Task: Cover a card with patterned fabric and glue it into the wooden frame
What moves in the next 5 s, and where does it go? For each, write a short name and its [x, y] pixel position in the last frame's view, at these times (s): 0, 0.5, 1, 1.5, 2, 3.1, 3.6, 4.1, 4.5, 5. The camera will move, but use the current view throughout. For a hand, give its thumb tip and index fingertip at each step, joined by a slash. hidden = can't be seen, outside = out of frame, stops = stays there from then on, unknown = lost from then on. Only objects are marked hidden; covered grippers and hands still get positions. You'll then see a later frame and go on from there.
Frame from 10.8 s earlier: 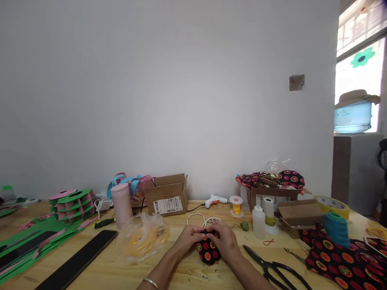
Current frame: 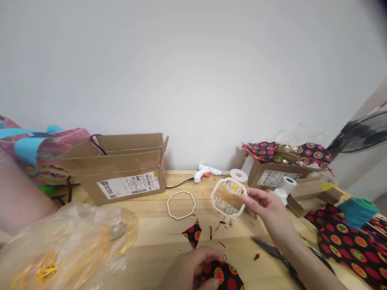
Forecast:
wooden lattice frame: [229, 197] [214, 226] [196, 225] [180, 224] [175, 234] [182, 235] [182, 235] [158, 235] [155, 242] [155, 242]
triangular patterned fabric scrap: [193, 234] [193, 234] [193, 234] [193, 234] [193, 234] [193, 234] [193, 234] [193, 234] [194, 241] [197, 242]
thin wooden outline frame: [181, 205] [181, 205] [181, 205] [181, 205] [181, 205] [181, 205] [181, 205] [181, 205] [181, 205] [186, 214]
right hand: [240, 194]/[238, 192] [231, 218]/[227, 220] [233, 212]/[230, 212] [238, 191]/[238, 194] [244, 194]/[241, 197] [249, 199]/[242, 181] [232, 218]/[221, 217] [209, 210]/[202, 200] [231, 242]/[221, 220] [221, 234]/[206, 225]

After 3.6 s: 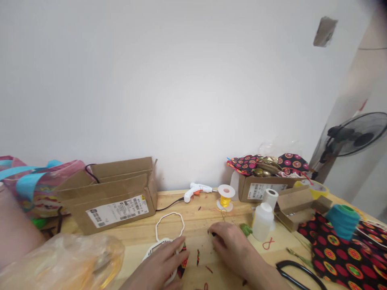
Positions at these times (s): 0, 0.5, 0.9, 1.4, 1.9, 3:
wooden lattice frame: [156, 254] [143, 264] [140, 272] stops
triangular patterned fabric scrap: [183, 261] [183, 261] [181, 268] [185, 269] [188, 270] [194, 272]
thin wooden outline frame: [170, 228] [170, 228] [170, 228] [168, 238] [161, 234] [161, 234]
left hand: [175, 278]/[191, 253] outside/[168, 278] outside/[187, 278] [189, 278]/[200, 255] [170, 256]/[177, 238] [193, 289]/[196, 257]
right hand: [220, 238]/[209, 238] [195, 231]/[190, 221] [218, 266]/[209, 242] [205, 257]/[191, 248] [220, 243]/[212, 237] [259, 268]/[245, 245]

